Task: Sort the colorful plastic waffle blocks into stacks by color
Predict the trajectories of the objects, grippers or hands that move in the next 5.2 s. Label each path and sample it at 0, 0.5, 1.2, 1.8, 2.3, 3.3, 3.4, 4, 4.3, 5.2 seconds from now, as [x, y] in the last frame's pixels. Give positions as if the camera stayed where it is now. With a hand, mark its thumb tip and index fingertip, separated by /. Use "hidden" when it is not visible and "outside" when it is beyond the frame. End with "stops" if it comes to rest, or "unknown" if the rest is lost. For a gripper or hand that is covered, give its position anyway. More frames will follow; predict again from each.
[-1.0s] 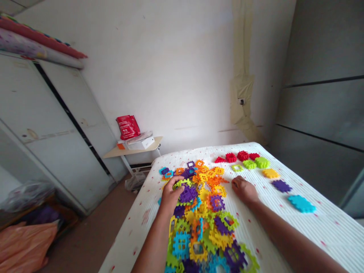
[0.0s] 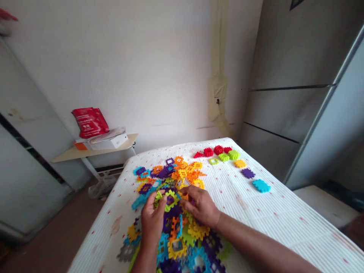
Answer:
lime green square frame block: [170, 199] [176, 200] [213, 181] [215, 162] stops
lime green triangle block: [159, 197] [165, 196] [158, 197] [155, 199] [158, 198] [168, 197] [168, 198] [160, 197] [157, 197] [149, 199]
left hand: [165, 195]/[163, 192] [172, 197]/[169, 192] [164, 195]/[161, 192] [160, 193]/[152, 187] [161, 194]/[151, 187] [169, 199]/[167, 197] [169, 199]/[167, 198] [157, 197]/[154, 193] [156, 196]/[153, 193] [149, 196]/[146, 190]
right hand: [183, 201]/[180, 195] [183, 196]/[180, 193] [217, 178]/[218, 175] [215, 165]/[217, 161] [212, 163]/[215, 161] [174, 192]/[175, 193] [175, 191]/[176, 194] [189, 168]/[192, 165] [191, 171]/[191, 166] [177, 212]/[170, 198]

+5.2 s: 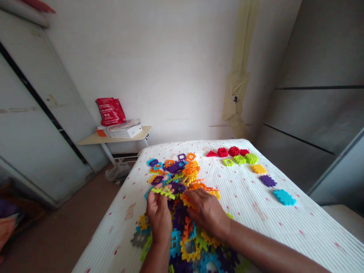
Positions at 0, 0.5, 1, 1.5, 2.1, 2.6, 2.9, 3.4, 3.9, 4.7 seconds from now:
lime green triangle block: [164, 193] [177, 195] [212, 164] stops
left hand: [164, 190]/[160, 183] [177, 194]/[174, 192] [176, 193]/[169, 182] [175, 193]/[172, 185] [165, 189]/[167, 186] [150, 173]/[146, 172] [151, 175]/[148, 173] [154, 174]/[152, 171] [147, 178]/[146, 178] [187, 207]/[190, 211]
right hand: [190, 210]/[184, 195] [186, 201]/[184, 200] [219, 165]/[215, 165] [218, 165]/[216, 166] [216, 167]/[212, 166] [221, 184]/[217, 186] [220, 183]/[218, 188] [220, 183]/[219, 188] [220, 183]/[219, 189] [200, 203]/[198, 204]

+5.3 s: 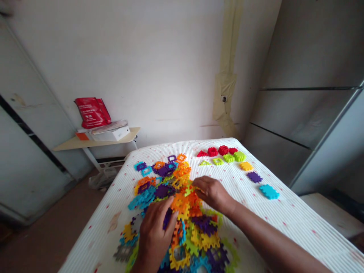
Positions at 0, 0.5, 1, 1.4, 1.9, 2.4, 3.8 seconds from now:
second lime green triangle block: [190, 190] [206, 161] stops
left hand: [174, 211]/[175, 200] [146, 205]/[147, 199] [145, 206]/[147, 200] [144, 206]/[147, 200] [136, 204]/[138, 199] [134, 203]/[135, 199] [132, 203]/[132, 199]
right hand: [197, 189]/[193, 187] [209, 164]/[206, 162] [208, 163]/[206, 163] [205, 162]/[201, 160] [179, 174]/[177, 174] [187, 186]/[185, 188] [227, 175]/[223, 170]

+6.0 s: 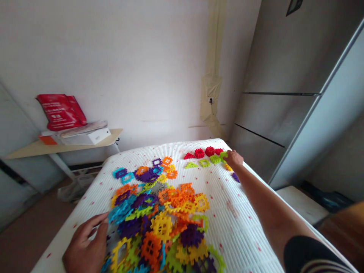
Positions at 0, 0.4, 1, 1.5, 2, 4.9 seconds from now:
turquoise waffle block: hidden hidden [155, 172] [155, 172] [153, 172] [249, 188]
left hand: [104, 221]/[105, 218] [107, 221]/[108, 216] [108, 220]/[111, 215] [111, 220]/[115, 215] [112, 220]/[115, 216] [107, 219]/[109, 217]
right hand: [224, 157]/[227, 155] [204, 162]/[202, 160] [162, 181]/[161, 175] [169, 179]/[168, 179] [159, 174]/[155, 171] [250, 193]/[253, 186]

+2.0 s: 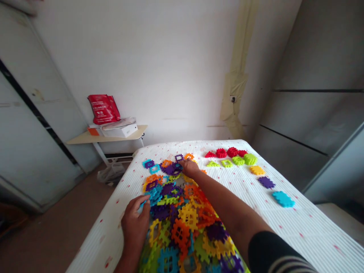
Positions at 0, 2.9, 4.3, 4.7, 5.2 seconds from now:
turquoise waffle block: [177, 165] [281, 195] [284, 197] stops
turquoise solid gear block: [148, 164] [148, 164] [154, 165] [157, 172] [159, 170]
left hand: [148, 201]/[149, 198] [142, 200]/[143, 199] [156, 164]/[154, 161] [157, 165]/[155, 164] [163, 173]/[164, 166]
right hand: [183, 168]/[179, 165] [281, 200]/[285, 194] [234, 205]/[229, 200] stops

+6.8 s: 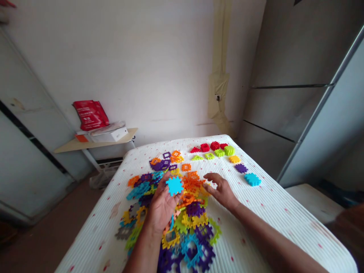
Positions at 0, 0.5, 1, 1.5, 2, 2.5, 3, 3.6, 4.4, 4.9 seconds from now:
turquoise solid gear block: [175, 185] [174, 189] [184, 188] [252, 176] stops
left hand: [168, 186]/[169, 173] [170, 190]/[166, 172] [168, 189]/[165, 174] [149, 185]/[145, 179] [150, 186]/[147, 180] [150, 185]/[148, 180] [148, 186]/[148, 181] [137, 187]/[137, 183] [142, 185]/[141, 182] [144, 182]/[145, 179]
right hand: [204, 184]/[203, 179] [173, 206]/[173, 183] [183, 201]/[184, 179] [252, 178]/[251, 171] [251, 180]/[249, 173] [252, 181]/[248, 174] [251, 181]/[249, 175] [245, 181]/[244, 173] [219, 198]/[216, 192] [221, 195]/[219, 198]

